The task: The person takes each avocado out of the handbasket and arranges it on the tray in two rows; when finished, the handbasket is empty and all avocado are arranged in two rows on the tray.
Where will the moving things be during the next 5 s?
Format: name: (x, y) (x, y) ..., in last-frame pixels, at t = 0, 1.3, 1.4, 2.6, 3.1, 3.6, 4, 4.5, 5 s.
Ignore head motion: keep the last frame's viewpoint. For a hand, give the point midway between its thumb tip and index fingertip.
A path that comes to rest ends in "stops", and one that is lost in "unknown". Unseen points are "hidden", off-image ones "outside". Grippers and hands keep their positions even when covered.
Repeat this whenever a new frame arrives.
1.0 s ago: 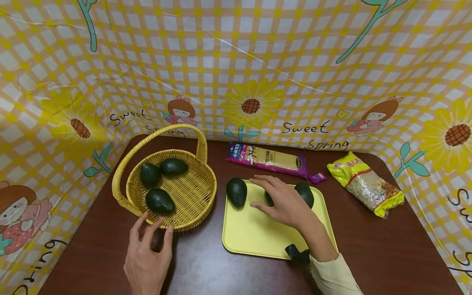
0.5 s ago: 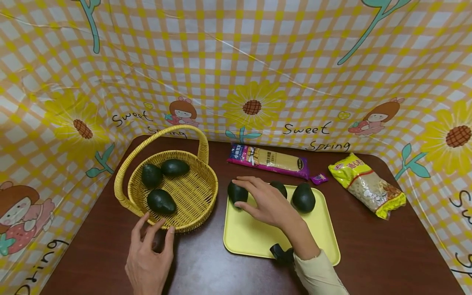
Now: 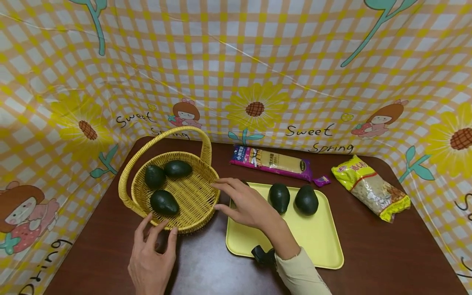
dark green avocado: (164, 203) (164, 203) (164, 203) (163, 206) (165, 209) (166, 210) (172, 204) (180, 200) (194, 200)
right hand: (226, 195) (191, 203) (188, 203) (173, 205) (178, 208) (178, 209) (183, 204) (191, 201) (204, 201)

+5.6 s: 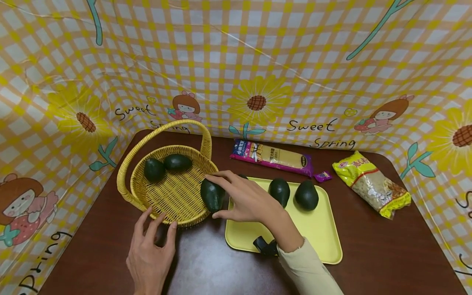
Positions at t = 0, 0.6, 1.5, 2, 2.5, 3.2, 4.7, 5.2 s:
dark green avocado: (212, 195) (225, 204) (236, 220) (236, 225) (237, 226) (240, 228) (250, 230) (250, 230)
right hand: (222, 195) (235, 202) (245, 220) (246, 224) (246, 226) (247, 228) (236, 213) (227, 201)

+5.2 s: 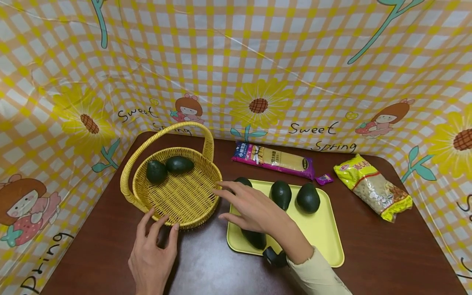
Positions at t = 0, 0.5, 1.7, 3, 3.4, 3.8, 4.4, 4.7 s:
dark green avocado: (179, 165) (179, 165) (179, 165) (179, 166) (182, 170) (183, 172) (185, 175) (187, 175)
right hand: (229, 203) (218, 193) (205, 175) (190, 170) (192, 171) (194, 174) (195, 176) (197, 177)

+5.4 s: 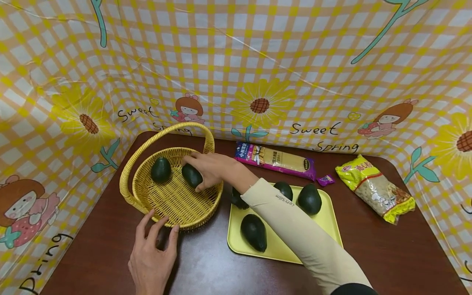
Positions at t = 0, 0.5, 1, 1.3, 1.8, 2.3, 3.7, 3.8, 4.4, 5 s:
dark green avocado: (192, 175) (199, 177) (206, 179) (214, 182) (234, 191) (251, 198) (277, 227) (277, 228) (282, 235) (283, 236)
right hand: (202, 177) (208, 179) (215, 181) (223, 184) (242, 192) (259, 201) (286, 229) (286, 230) (290, 236) (291, 236)

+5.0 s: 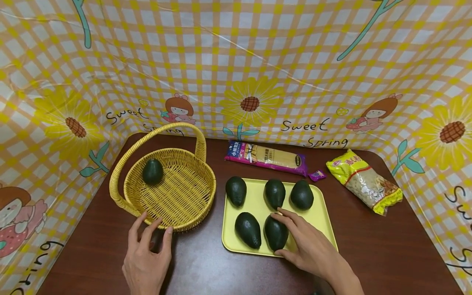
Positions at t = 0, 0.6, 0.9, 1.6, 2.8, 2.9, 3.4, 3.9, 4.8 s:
right hand: (284, 232) (278, 222) (271, 214) (248, 203) (198, 186) (195, 184) (181, 177) (171, 173) (165, 176)

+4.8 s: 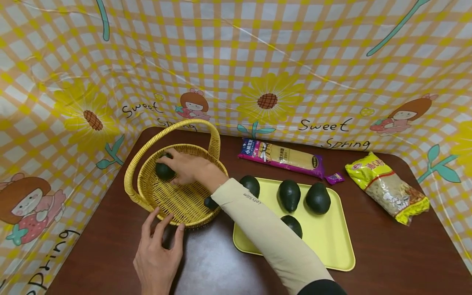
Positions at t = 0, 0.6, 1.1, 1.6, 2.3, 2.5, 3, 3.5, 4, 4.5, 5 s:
dark green avocado: (165, 168) (166, 174) (167, 176) (172, 174) (186, 176) (190, 177) (204, 183) (227, 190) (259, 193) (282, 199) (299, 205)
right hand: (178, 171) (177, 175) (178, 175) (182, 174) (195, 176) (198, 178) (212, 184) (235, 190) (267, 192) (289, 199) (306, 204)

